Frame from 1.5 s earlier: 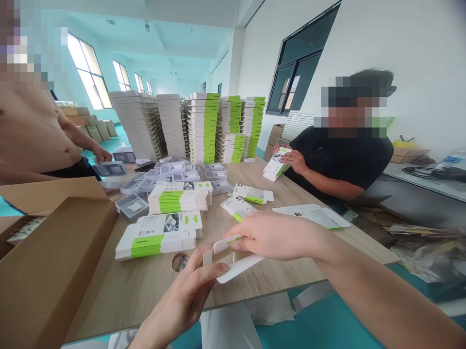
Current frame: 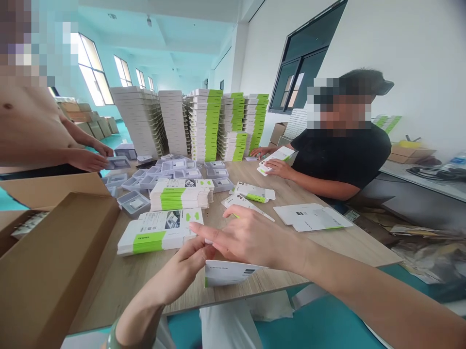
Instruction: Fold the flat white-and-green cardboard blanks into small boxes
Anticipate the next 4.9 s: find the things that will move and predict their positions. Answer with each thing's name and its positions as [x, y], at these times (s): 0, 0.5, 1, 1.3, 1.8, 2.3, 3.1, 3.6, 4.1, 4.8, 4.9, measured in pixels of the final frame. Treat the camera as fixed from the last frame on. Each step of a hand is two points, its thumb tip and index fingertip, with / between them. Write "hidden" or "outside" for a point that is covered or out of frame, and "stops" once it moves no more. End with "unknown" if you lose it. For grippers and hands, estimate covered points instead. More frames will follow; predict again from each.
white-and-green cardboard box blank: [229, 270] [230, 257] [225, 262] [228, 253] [221, 239] [221, 230] [219, 224] [220, 230] [220, 232] [218, 246] [214, 246]
left hand: [217, 245]/[225, 249] [229, 243]/[221, 260] [222, 239]/[223, 255] [223, 246]/[231, 240] [201, 227]/[200, 219] [222, 236]/[220, 218] [204, 221]/[206, 221] [204, 227]/[202, 220] [198, 231]/[211, 233] [190, 217]/[204, 221] [182, 215]/[200, 218]
right hand: [209, 244]/[190, 226] [247, 246]/[276, 249] [238, 251]/[249, 267] [235, 241]/[245, 264] [228, 215]/[227, 220] [222, 210]/[229, 217] [225, 210]/[220, 210] [232, 221]/[229, 227] [237, 222]/[223, 223] [241, 226]/[225, 223] [231, 238]/[222, 226]

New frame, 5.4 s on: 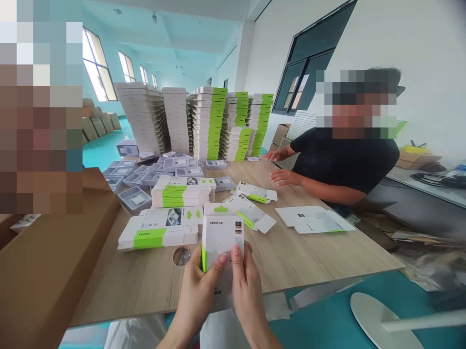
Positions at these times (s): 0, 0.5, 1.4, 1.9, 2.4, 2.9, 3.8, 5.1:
white-and-green cardboard box blank: [222, 250] [207, 274] [237, 217] [250, 208] stops
white-and-green cardboard box blank: [159, 227] [159, 227] [161, 227] [204, 259] [208, 287] [207, 252] [221, 243] [227, 254]
left hand: [225, 252]/[222, 245] [190, 237]/[190, 232] [160, 244]/[168, 234] [190, 260]/[192, 272] [195, 310]/[219, 286] [203, 261]/[207, 279] [204, 253]/[188, 243] [202, 272]/[202, 236]
right hand: [233, 243]/[225, 233] [217, 263]/[214, 243] [234, 232]/[223, 224] [216, 237]/[219, 228] [208, 247]/[217, 239] [216, 258]/[207, 257] [231, 250]/[244, 233] [231, 238]/[252, 255]

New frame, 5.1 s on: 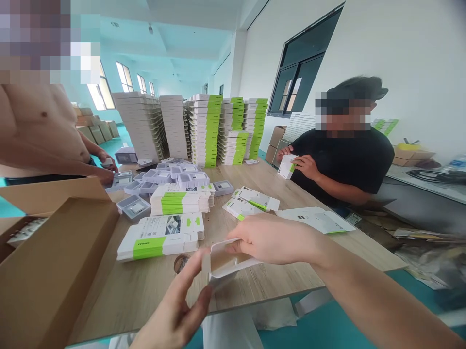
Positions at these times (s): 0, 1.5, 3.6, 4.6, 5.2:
white-and-green cardboard box blank: [228, 262] [220, 247] [219, 247] [226, 248] [230, 254]
left hand: [204, 281]/[203, 243] [217, 227]/[209, 244] [213, 241]/[211, 229] [217, 239]/[220, 244] [211, 244]/[212, 242]
right hand: [231, 245]/[253, 262] [242, 231]/[242, 244] [222, 219]/[226, 227] [239, 232]/[235, 235] [245, 239]/[240, 242]

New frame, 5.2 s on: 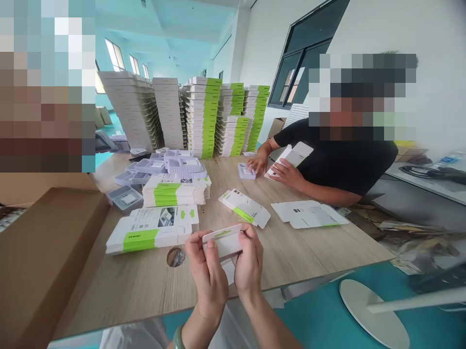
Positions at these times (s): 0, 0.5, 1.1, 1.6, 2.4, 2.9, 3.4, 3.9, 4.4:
white-and-green cardboard box blank: [224, 247] [223, 248] [221, 245] [220, 241] [243, 205] [243, 191] [249, 191] stops
white-and-green cardboard box blank: [151, 228] [151, 228] [151, 228] [151, 228] [151, 228] [168, 235] [206, 226] [205, 275] [204, 287]
left hand: [204, 238]/[205, 236] [205, 242]/[210, 239] [213, 234]/[211, 238] [203, 233]/[209, 231] [181, 230]/[175, 220] [160, 244]/[177, 232] [184, 236]/[185, 229] [200, 258]/[207, 241] [201, 263]/[212, 248]
right hand: [240, 232]/[235, 236] [238, 233]/[237, 245] [235, 229]/[227, 234] [245, 230]/[219, 229] [245, 200]/[247, 198] [245, 209]/[234, 194] [226, 226]/[233, 202] [217, 230]/[224, 232] [216, 225]/[219, 206]

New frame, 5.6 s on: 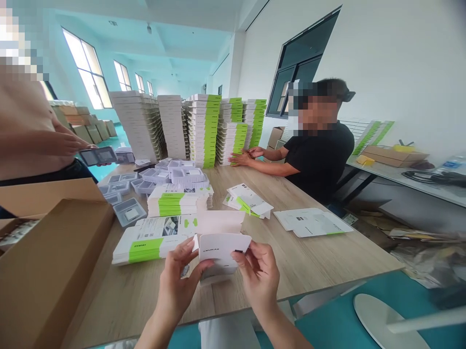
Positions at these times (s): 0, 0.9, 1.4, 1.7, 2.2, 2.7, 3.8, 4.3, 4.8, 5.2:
white-and-green cardboard box blank: [221, 250] [235, 258] [228, 270] [227, 277] [235, 287] [235, 273] [225, 258] [225, 265] [215, 261] [214, 260]
left hand: [205, 259]/[190, 245] [211, 279]/[230, 268] [199, 252]/[212, 240] [205, 246]/[221, 255] [231, 267]/[239, 254] [222, 247]/[225, 260] [226, 230]/[218, 244] [207, 235]/[215, 237] [212, 267]/[194, 244] [221, 265]/[207, 240]
right hand: [235, 253]/[241, 242] [235, 252]/[225, 255] [231, 243]/[249, 258] [230, 249]/[243, 256] [228, 260]/[237, 266] [248, 250]/[263, 263] [235, 266]/[228, 237] [238, 235]/[225, 247] [230, 232]/[216, 238] [229, 234]/[217, 230]

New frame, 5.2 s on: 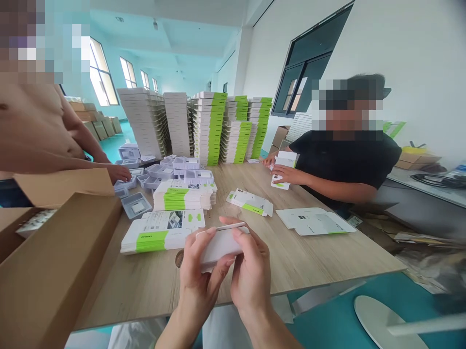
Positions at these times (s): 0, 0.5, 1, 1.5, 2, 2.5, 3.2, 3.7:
white-and-green cardboard box blank: [220, 246] [220, 249] [216, 243] [218, 243] [223, 246] [227, 256] [236, 254] [231, 252]
left hand: [224, 254]/[212, 230] [228, 260]/[215, 241] [204, 239]/[207, 239] [196, 234]/[194, 238] [203, 236]/[195, 240] [213, 243]/[200, 250] [218, 246]/[211, 244] [216, 242]/[223, 248]
right hand: [233, 226]/[222, 222] [234, 234]/[244, 237] [231, 231]/[232, 235] [235, 233]/[237, 236] [247, 233]/[227, 227] [256, 243]/[227, 244] [266, 241]/[238, 246] [247, 241]/[239, 253]

